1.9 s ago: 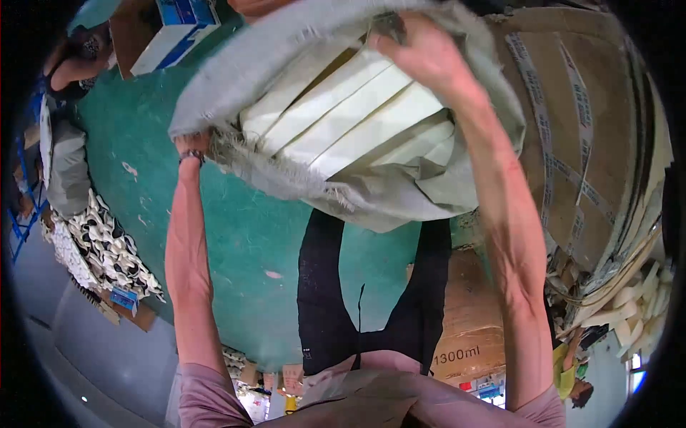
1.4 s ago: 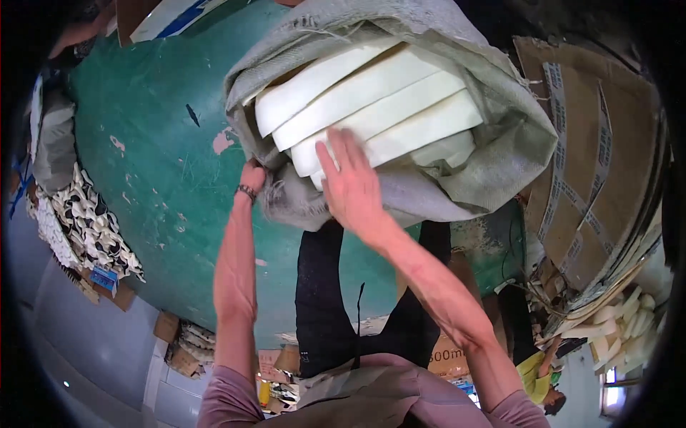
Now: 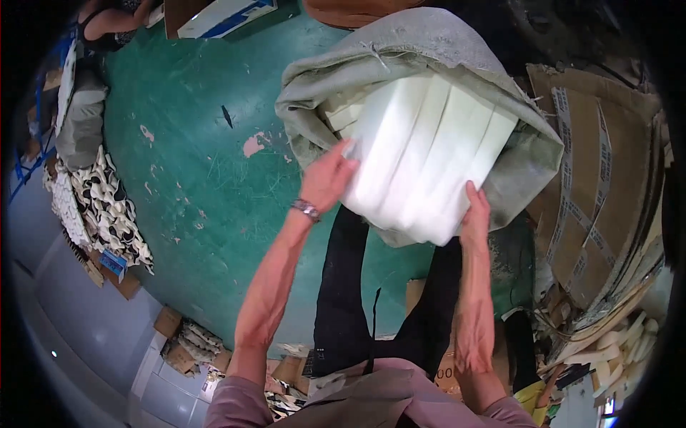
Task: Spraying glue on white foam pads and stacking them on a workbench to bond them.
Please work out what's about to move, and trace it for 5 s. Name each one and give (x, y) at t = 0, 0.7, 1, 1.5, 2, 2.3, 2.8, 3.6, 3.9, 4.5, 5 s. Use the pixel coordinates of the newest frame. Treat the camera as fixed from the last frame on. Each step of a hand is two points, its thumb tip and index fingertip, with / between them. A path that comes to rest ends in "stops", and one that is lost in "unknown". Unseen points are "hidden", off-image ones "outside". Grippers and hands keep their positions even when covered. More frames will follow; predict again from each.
grey woven sack: (418, 118) (411, 138) (412, 139) (411, 140) (413, 140) (417, 142) (413, 134) stops
white foam pad: (381, 144) (376, 139) (376, 139) (376, 139) (376, 139) (376, 139) (376, 139) (347, 204) (355, 249) (485, 267) hidden
left hand: (348, 166)/(346, 152) (357, 161)/(357, 155) (323, 123)/(325, 111) (299, 112)/(299, 103) (321, 130)/(315, 107) (302, 123)/(299, 109) (348, 137)/(337, 119) (318, 210)/(322, 191) (319, 228)/(329, 221) (401, 312)/(380, 237) (463, 298)/(464, 262)
right hand: (463, 180)/(459, 174) (393, 184)/(399, 153) (371, 177)/(364, 148) unknown

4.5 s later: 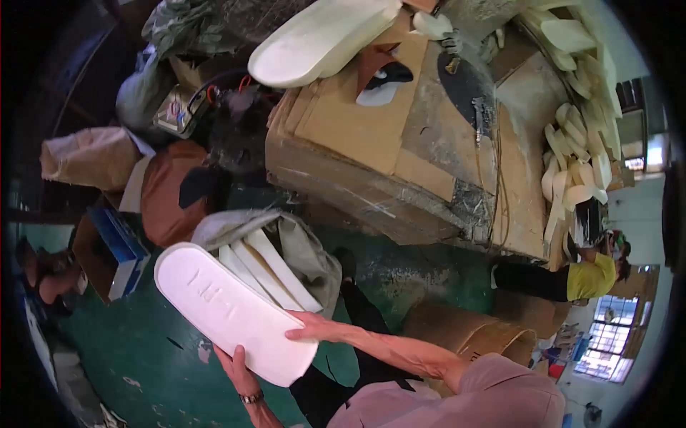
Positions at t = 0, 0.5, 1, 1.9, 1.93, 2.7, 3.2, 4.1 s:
white foam pad: (236, 312) (389, 133) (419, 64) (398, 47) (401, 47) (407, 45) stops
stack of white foam pads: (268, 273) (268, 273) (268, 273) (268, 273) (268, 273) (262, 289) (270, 289) (294, 302)
left hand: (239, 349)/(221, 331) (287, 331)/(275, 317) (285, 352)/(272, 343) (281, 357)/(271, 350) (282, 355)/(272, 348) (242, 323)/(224, 323) (249, 320)/(235, 320) (325, 343)/(288, 340)
right hand: (288, 334)/(277, 315) (404, 219)/(400, 198) (419, 106)/(420, 101) (403, 56)/(402, 60) (404, 58)/(404, 60) (296, 286)/(302, 262) (289, 284)/(291, 268) (339, 293)/(321, 290)

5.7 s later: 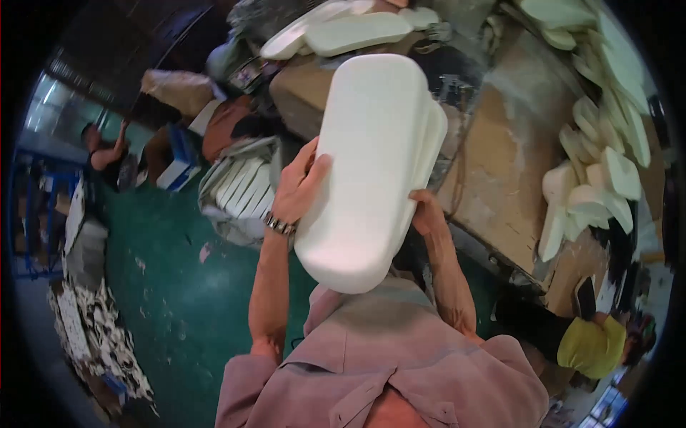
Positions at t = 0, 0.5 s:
stack of white foam pads: (370, 171) (457, 147)
left hand: (326, 158)/(322, 139) (449, 139)/(436, 133)
right hand: (414, 194)/(399, 179) (474, 157)/(472, 157)

